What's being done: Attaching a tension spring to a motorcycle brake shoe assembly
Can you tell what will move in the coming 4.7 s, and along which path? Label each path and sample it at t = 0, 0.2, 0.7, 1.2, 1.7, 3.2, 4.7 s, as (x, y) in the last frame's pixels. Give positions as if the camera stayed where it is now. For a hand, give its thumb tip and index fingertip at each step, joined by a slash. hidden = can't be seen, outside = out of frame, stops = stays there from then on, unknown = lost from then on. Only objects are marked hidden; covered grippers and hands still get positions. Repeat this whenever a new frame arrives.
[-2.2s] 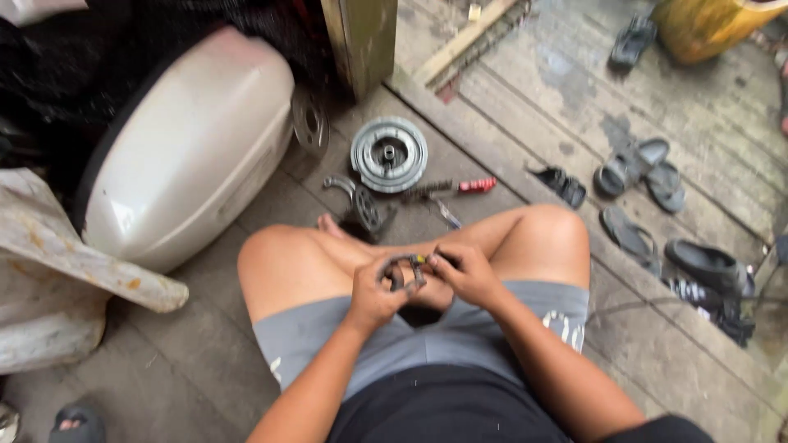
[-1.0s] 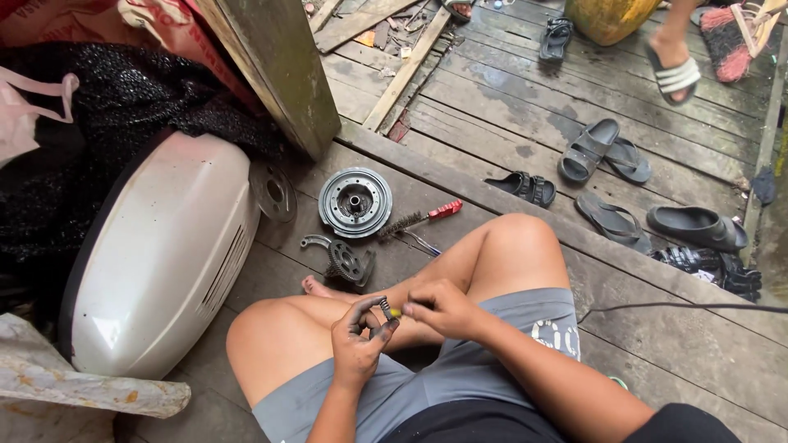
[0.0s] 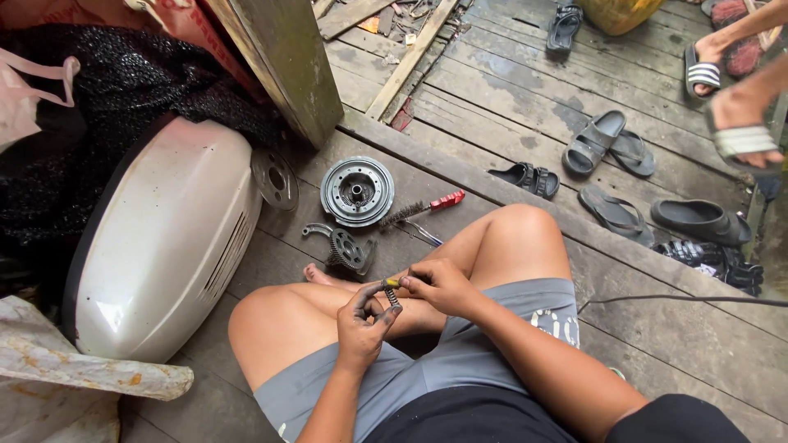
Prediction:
small metal coil spring: (392, 298) (394, 302) (389, 295) (389, 289) (385, 287) (388, 279) (390, 289)
left hand: (398, 307)/(388, 286) (400, 309)/(392, 289) (397, 305)/(389, 285) (393, 299)/(388, 280) (388, 294)/(383, 275) stops
right hand: (402, 280)/(423, 291) (400, 287)/(406, 298) (403, 295)/(430, 303) (406, 292)/(434, 300) (401, 291)/(412, 303) (406, 286)/(418, 297) (403, 278)/(419, 292)

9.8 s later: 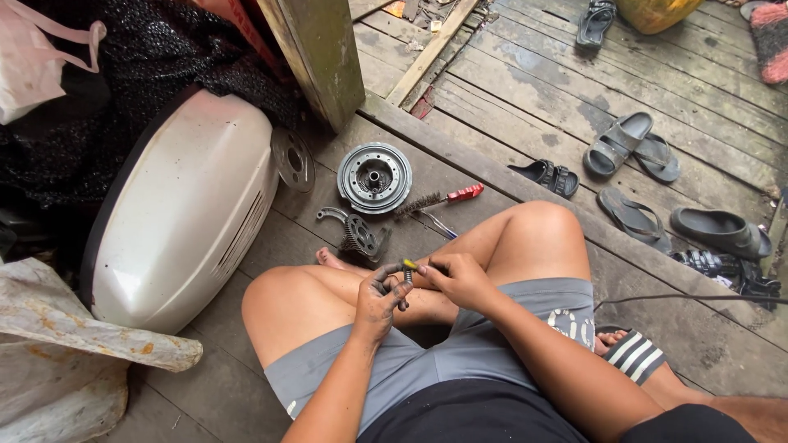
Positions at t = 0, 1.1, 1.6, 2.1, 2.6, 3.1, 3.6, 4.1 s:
right hand: (420, 268)/(436, 282) (418, 271)/(432, 288) (418, 276)/(431, 289) (419, 278)/(433, 294) (416, 276)/(431, 294) (414, 277)/(429, 296) (421, 272)/(434, 287) (421, 270)/(435, 286)

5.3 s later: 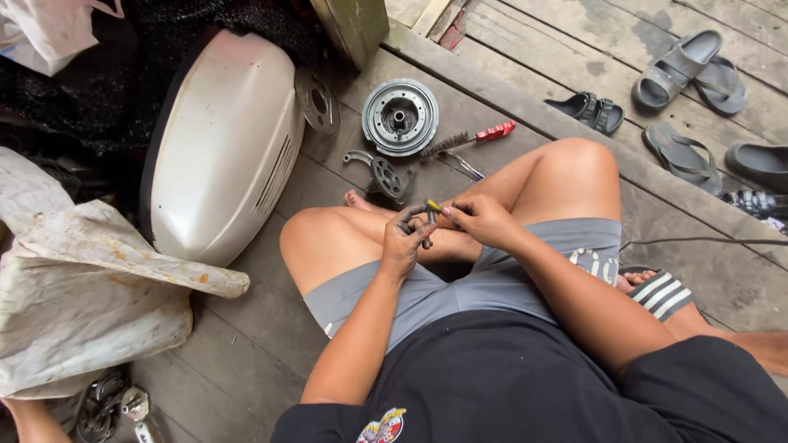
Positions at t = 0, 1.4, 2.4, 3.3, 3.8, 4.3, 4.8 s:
yellow utility knife: (443, 208) (443, 210) (446, 208) (478, 226) (569, 403) (618, 355) (438, 209)
right hand: (446, 211)/(458, 225) (445, 211)/(458, 224) (447, 210)/(455, 226) (458, 229)/(456, 235) outside (611, 383)/(526, 310) (444, 211)/(454, 218)

